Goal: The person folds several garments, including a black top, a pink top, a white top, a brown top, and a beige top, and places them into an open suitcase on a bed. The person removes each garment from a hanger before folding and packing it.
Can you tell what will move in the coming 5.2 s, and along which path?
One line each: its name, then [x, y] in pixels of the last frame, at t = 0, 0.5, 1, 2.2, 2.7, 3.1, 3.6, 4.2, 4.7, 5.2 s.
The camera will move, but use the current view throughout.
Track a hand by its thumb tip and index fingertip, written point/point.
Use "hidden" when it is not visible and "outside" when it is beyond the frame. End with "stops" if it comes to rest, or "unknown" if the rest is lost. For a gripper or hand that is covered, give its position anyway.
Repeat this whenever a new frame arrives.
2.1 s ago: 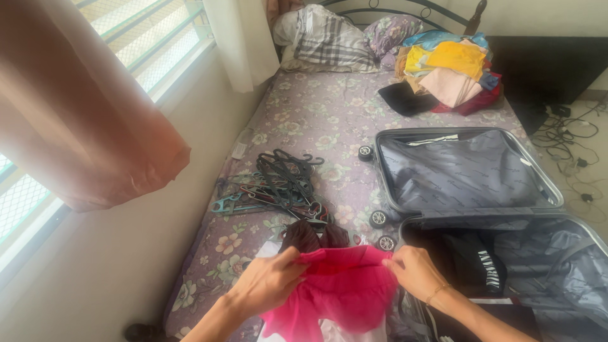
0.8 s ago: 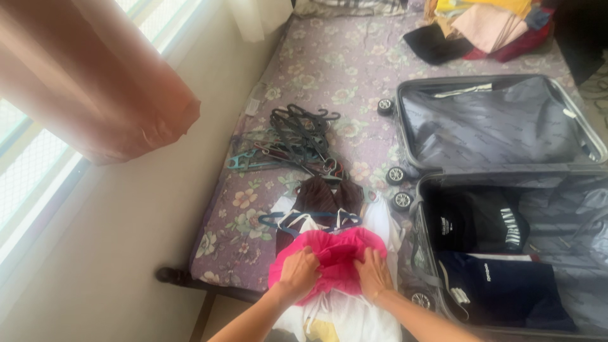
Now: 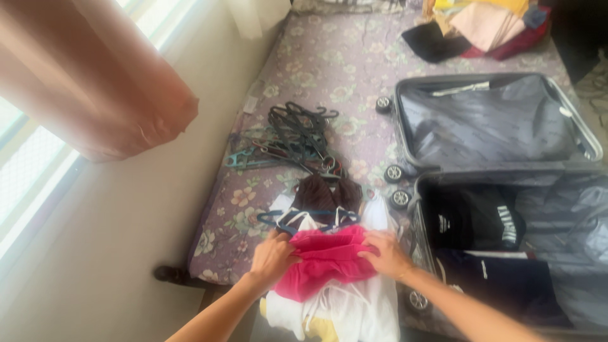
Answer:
pink garment: [328, 260] [347, 214] [346, 187] [342, 170] [359, 174] [343, 168] [370, 176] [356, 188] [368, 174] [374, 180]
left hand: [301, 258]/[295, 253] [302, 201]/[299, 189] [304, 154]/[292, 142] [346, 92]/[337, 113] [361, 77]/[339, 95] [365, 129]/[355, 112] [354, 147]/[355, 88] [346, 156]/[343, 139] [348, 135]/[342, 125] [359, 151]/[339, 78]
right hand: [360, 255]/[365, 248] [405, 182]/[409, 175] [406, 151]/[413, 122] [346, 111]/[365, 82] [357, 119]/[368, 64] [379, 116]/[374, 40] [376, 139]/[354, 77] [385, 166]/[360, 134] [402, 123]/[388, 97] [355, 136]/[375, 102]

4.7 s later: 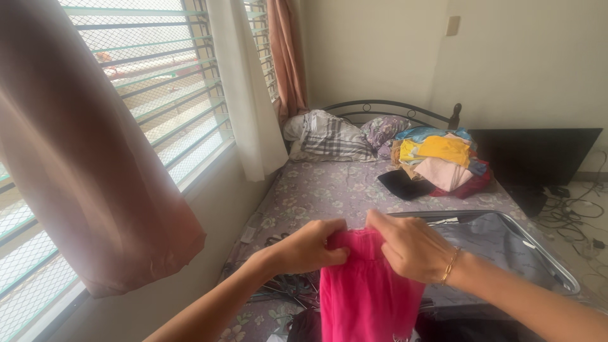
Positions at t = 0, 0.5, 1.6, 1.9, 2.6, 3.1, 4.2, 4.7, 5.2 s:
pink garment: [367, 290] [374, 294] [370, 324] [372, 326] [372, 333] [366, 301] outside outside outside
left hand: [347, 256]/[341, 247] [357, 270]/[335, 211] outside/[332, 301] [351, 329]/[339, 304] [335, 307]/[328, 280] [360, 271]/[364, 267] outside outside outside
right hand: [387, 246]/[374, 226] [353, 257]/[365, 230] [352, 302]/[364, 274] [352, 302]/[365, 274] [354, 291]/[364, 265] [365, 268]/[376, 250] outside outside outside

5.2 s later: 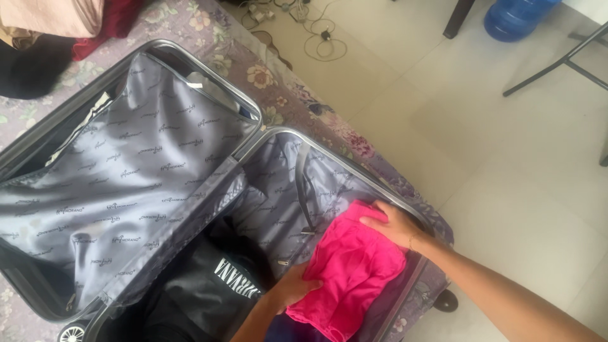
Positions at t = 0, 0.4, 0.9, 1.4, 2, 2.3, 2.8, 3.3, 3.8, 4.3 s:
left hand: [323, 285]/[325, 267] [346, 292]/[326, 241] [357, 313]/[330, 254] [348, 333]/[318, 274] outside outside outside outside unknown
right hand: [362, 222]/[373, 203] [361, 226]/[376, 208] [363, 222]/[377, 203] [370, 294]/[333, 240] outside outside outside outside unknown

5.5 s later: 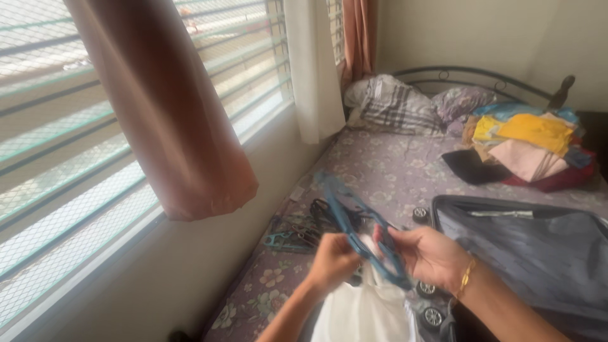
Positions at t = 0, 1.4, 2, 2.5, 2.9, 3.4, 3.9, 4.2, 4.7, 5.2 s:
white strappy top: [363, 312] [268, 178] [288, 191] [308, 194] [353, 184] [369, 279] [350, 190] [341, 197] [331, 209] [342, 238]
dark blue plastic hanger: [363, 233] [331, 220] hidden hidden hidden [289, 190] stops
left hand: [366, 249]/[371, 251] [289, 171]/[296, 172] [295, 153]/[302, 146] [264, 143]/[265, 133] [258, 114]/[287, 106] [324, 249]/[330, 253] [304, 163]/[306, 166] [290, 147]/[291, 163] [270, 171]/[284, 174] [297, 194]/[301, 201]
right hand: [393, 227]/[378, 229] [344, 223]/[352, 214] [336, 208]/[339, 203] [397, 196]/[395, 191] [469, 142]/[459, 149] [437, 267]/[433, 268] [452, 186]/[445, 181] [445, 171]/[444, 164] [431, 178]/[425, 175] [422, 197]/[418, 194]

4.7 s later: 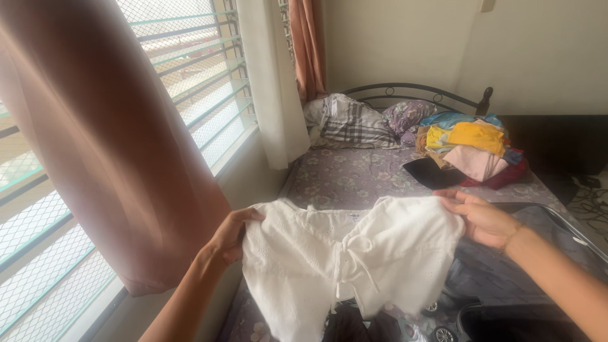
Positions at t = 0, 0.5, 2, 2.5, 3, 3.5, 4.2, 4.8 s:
white strappy top: [350, 258] [356, 283] [417, 285] [415, 288] [416, 291] [404, 292] [400, 293] [380, 300]
left hand: [260, 214]/[276, 214] [288, 232]/[294, 239] [371, 322]/[361, 259] [326, 235]/[331, 229] [373, 270]/[371, 260] [354, 257]/[364, 260] [364, 274]/[368, 256] [355, 253]/[331, 215]
right hand: [444, 200]/[434, 196] [427, 217]/[420, 214] [405, 237]/[387, 225] [424, 234]/[399, 219] [418, 238]/[398, 225] [423, 241]/[407, 221] [422, 256]/[402, 225] [416, 267]/[403, 226]

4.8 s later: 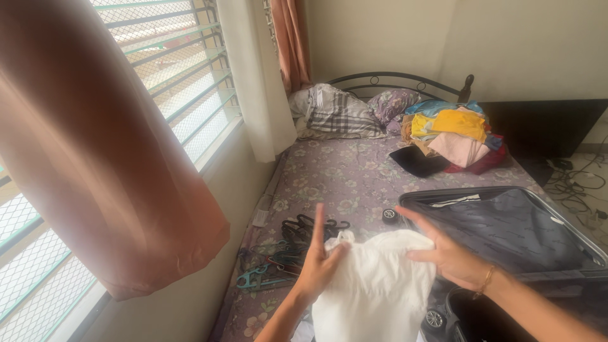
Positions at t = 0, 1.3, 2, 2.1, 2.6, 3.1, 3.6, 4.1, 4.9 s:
white strappy top: [375, 290] [394, 320] outside outside outside outside outside [355, 338] outside
left hand: [349, 244]/[324, 208] [369, 317]/[357, 286] outside outside outside/[324, 333] [330, 337]/[316, 334] outside/[317, 341] [331, 337]/[318, 338] [535, 331]/[556, 341]
right hand: [410, 255]/[395, 215] [426, 284]/[400, 264] outside outside [397, 340]/outside outside outside [374, 331]/[366, 312] outside

